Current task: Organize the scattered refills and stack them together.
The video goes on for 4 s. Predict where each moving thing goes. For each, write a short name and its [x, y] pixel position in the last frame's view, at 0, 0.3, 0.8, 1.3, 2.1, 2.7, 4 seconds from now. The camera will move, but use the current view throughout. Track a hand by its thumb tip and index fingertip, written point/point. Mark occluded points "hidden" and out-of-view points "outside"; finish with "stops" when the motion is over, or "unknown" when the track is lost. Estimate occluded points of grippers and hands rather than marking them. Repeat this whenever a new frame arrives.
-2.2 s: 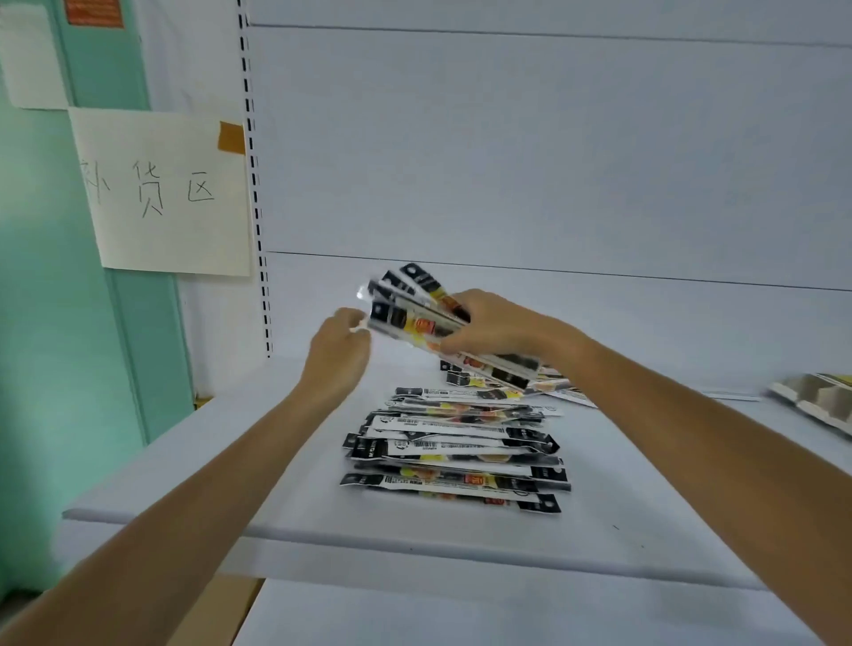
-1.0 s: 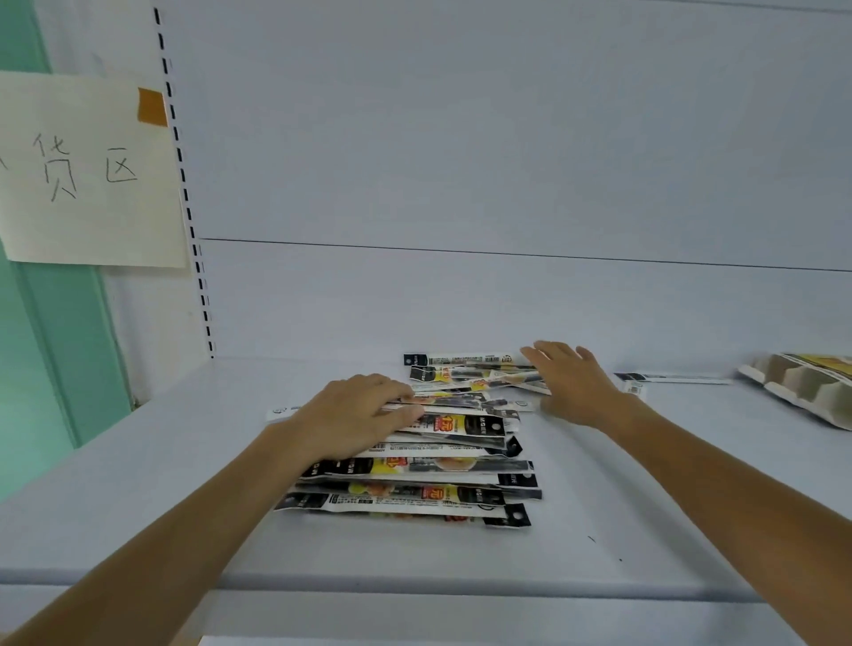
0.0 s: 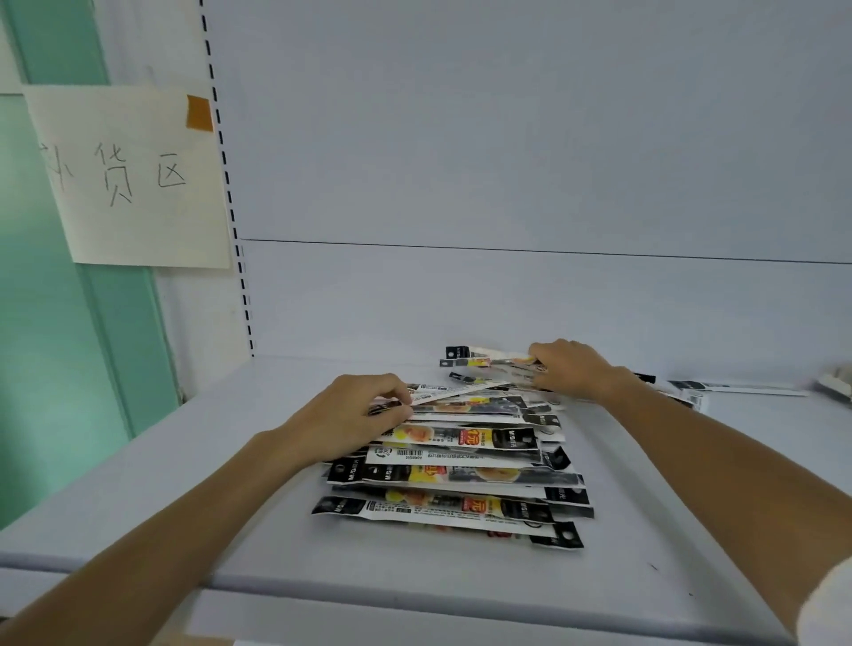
small bunch of packaged pen refills: [519, 365] [482, 330] [403, 413] [445, 401] [444, 381] hidden hidden
packaged pen refill: hidden hidden hidden hidden [540, 386] [504, 308] [474, 387]
left hand: [412, 405]/[415, 403] [405, 369]/[403, 358] [328, 352]/[322, 355] [381, 356]/[375, 364] [409, 385]/[418, 389] [412, 364]/[411, 379] [457, 414]/[446, 382]
right hand: [529, 373]/[541, 368] [505, 346]/[508, 341] [428, 387]/[430, 350] [537, 354]/[527, 364] [568, 386]/[566, 391] [548, 312]/[535, 309] [585, 389]/[597, 379]

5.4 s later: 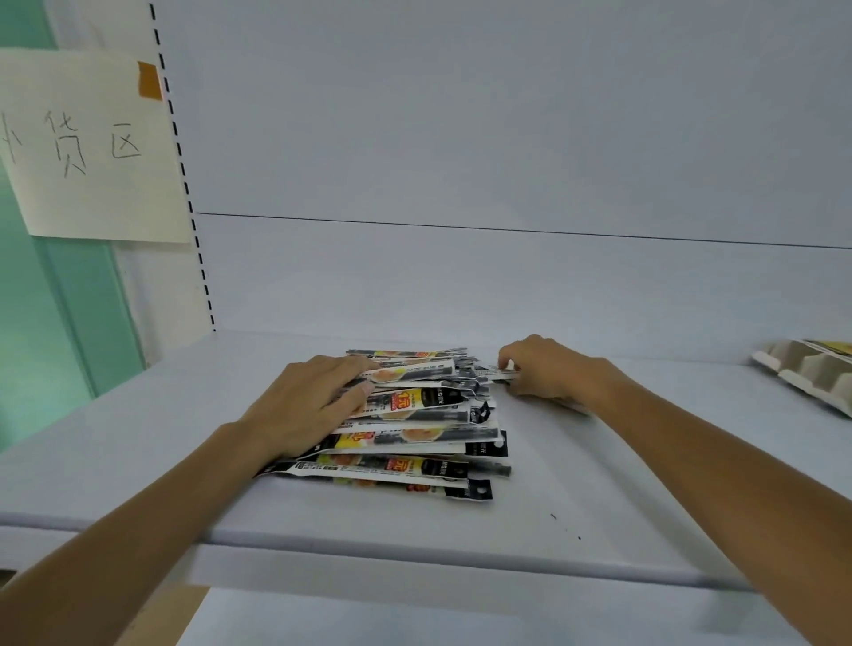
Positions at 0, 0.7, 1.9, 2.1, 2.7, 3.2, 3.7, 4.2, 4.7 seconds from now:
pile of packaged pen refills: [397, 426] [397, 426] [397, 426] [397, 426] [406, 433] [407, 428] [401, 407] [398, 402] [392, 391]
pair of packaged pen refills: [539, 386] [416, 300] [373, 396] [362, 398] [392, 377] hidden hidden hidden hidden
left hand: [369, 382]/[383, 356] [337, 329]/[326, 302] [381, 365]/[360, 331] [371, 417]/[385, 361] [383, 407]/[379, 353] [399, 473]/[418, 402] [401, 458]/[392, 367] [412, 451]/[406, 344] [412, 443]/[397, 337]
right hand: [507, 383]/[502, 370] [465, 293]/[467, 290] [459, 369]/[477, 399] [472, 324]/[482, 342] [389, 343]/[396, 341] [390, 353]/[392, 360] [384, 356]/[397, 367] [426, 345]/[424, 352] [395, 319]/[401, 317]

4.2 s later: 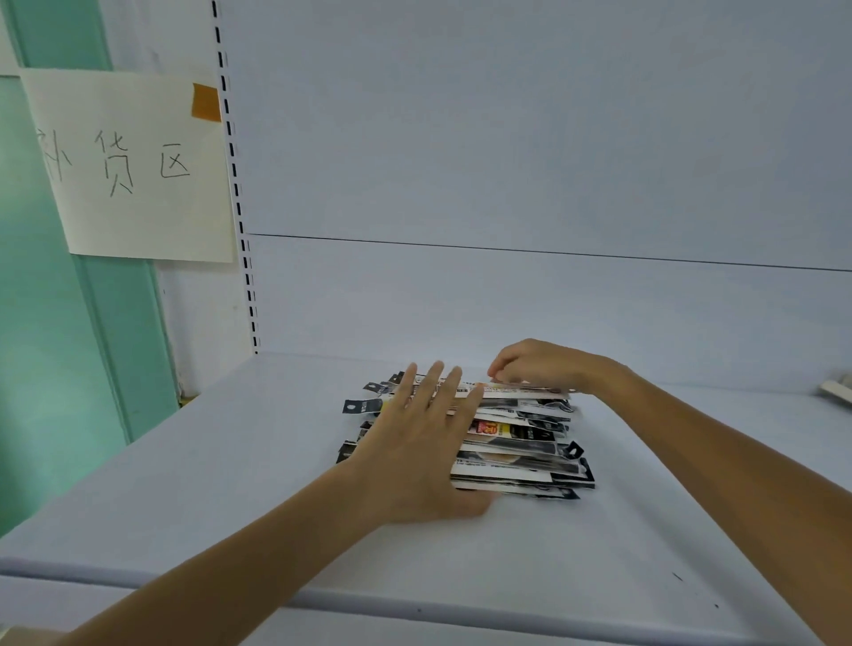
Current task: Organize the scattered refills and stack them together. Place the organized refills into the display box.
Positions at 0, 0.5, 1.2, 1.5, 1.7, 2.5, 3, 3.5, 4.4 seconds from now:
bundle of three packaged pen refills: hidden hidden [413, 321] [308, 363] [324, 390] [349, 389] [354, 385] [409, 357] [744, 445]
left hand: [501, 494]/[483, 375] [501, 486]/[467, 366] [413, 334]/[394, 330] [317, 348]/[334, 350] [335, 372]/[352, 376] [368, 378]/[376, 384] [373, 371]/[388, 376] [411, 307]/[443, 346] [779, 446]/[745, 403]
right hand: [492, 374]/[485, 379] [460, 346]/[460, 343] [450, 344]/[440, 338] [466, 387]/[459, 370] [467, 366]/[462, 371] [484, 375]/[473, 371] [471, 365]/[476, 366] [419, 332]/[434, 331] [790, 456]/[815, 446]

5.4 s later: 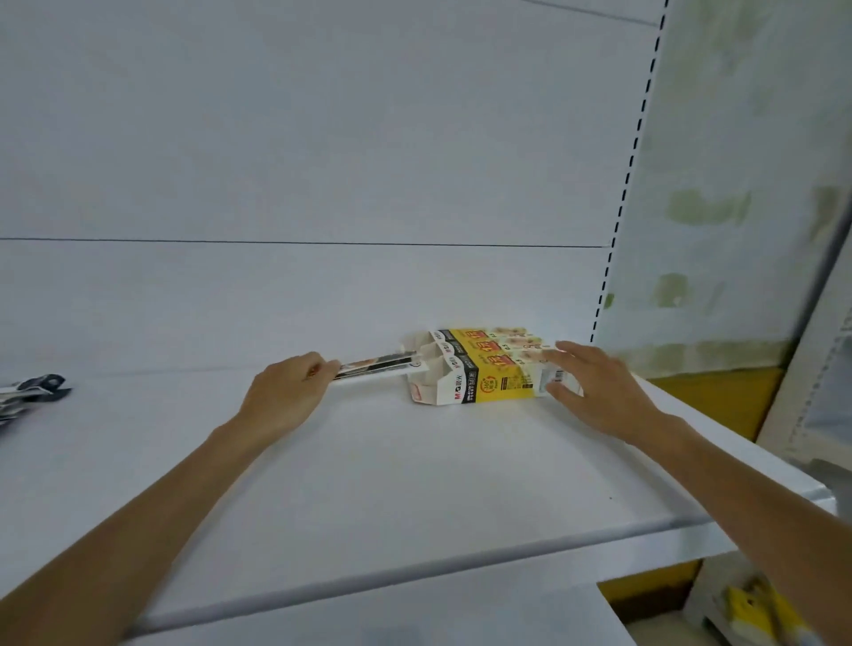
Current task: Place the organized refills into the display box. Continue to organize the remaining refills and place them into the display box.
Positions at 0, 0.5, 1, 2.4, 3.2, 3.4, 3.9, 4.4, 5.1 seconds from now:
bundle of three packaged pen refills: [353, 369] [427, 395] [426, 397] hidden hidden hidden hidden hidden hidden
yellow refill display box: [486, 380] [501, 382] [510, 380] hidden hidden hidden hidden hidden hidden
left hand: [332, 354]/[323, 382] [411, 378]/[429, 386] [410, 392]/[420, 387] outside unknown
right hand: [548, 381]/[541, 350] [544, 377]/[529, 355] [556, 370]/[536, 353] outside outside outside outside outside outside

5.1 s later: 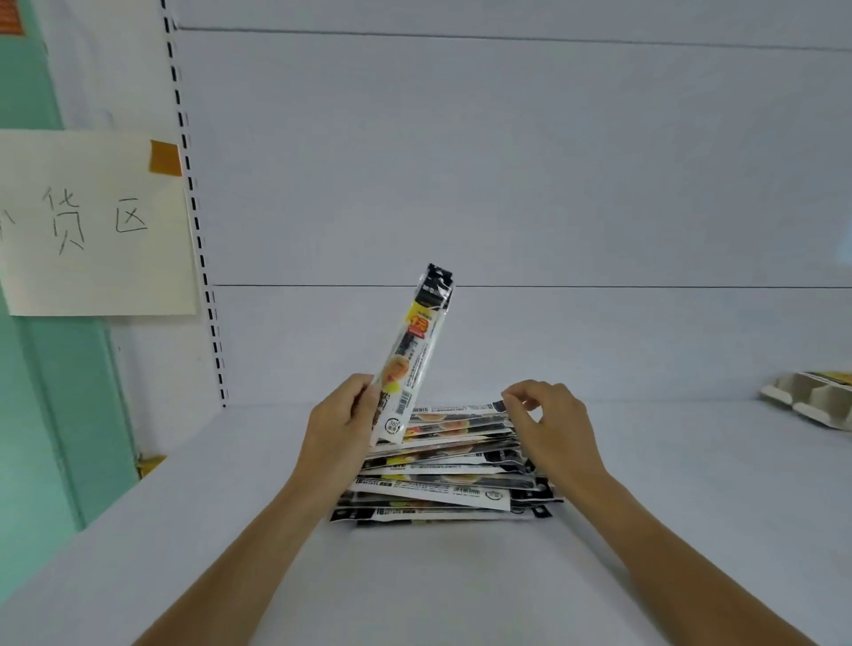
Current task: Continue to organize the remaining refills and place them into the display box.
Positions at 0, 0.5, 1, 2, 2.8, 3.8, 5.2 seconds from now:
bundle of a few packaged pen refills: [413, 354] [440, 386] [462, 398] [472, 463] [609, 460] outside hidden
left hand: [375, 380]/[391, 396] [389, 389]/[415, 396] [448, 424]/[444, 438] [480, 471]/[468, 437] [619, 473]/[602, 440] outside outside
right hand: [508, 393]/[498, 398] [412, 372]/[423, 374] [450, 399]/[442, 385] [490, 412]/[499, 438] [658, 417]/[672, 449] outside outside

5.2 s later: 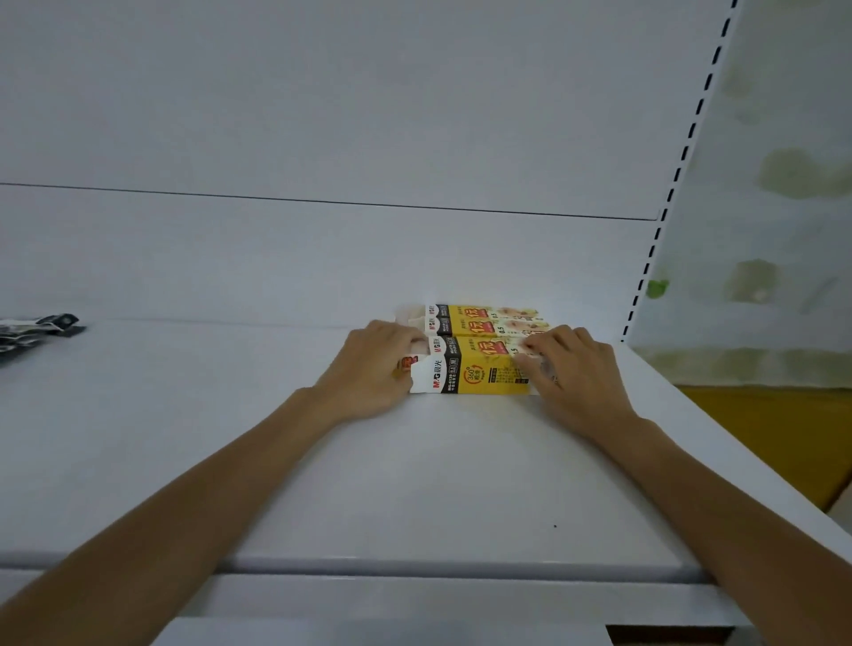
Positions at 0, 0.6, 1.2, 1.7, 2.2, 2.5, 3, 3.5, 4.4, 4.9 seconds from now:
yellow refill display box: [473, 366] [475, 367] [482, 365] [492, 386] hidden hidden hidden hidden hidden hidden
left hand: [411, 368]/[424, 335] [400, 354]/[394, 356] [418, 373]/[427, 361] outside unknown
right hand: [520, 353]/[523, 353] [528, 352]/[519, 345] [521, 354]/[523, 355] [177, 333]/[136, 251] outside outside outside outside outside outside

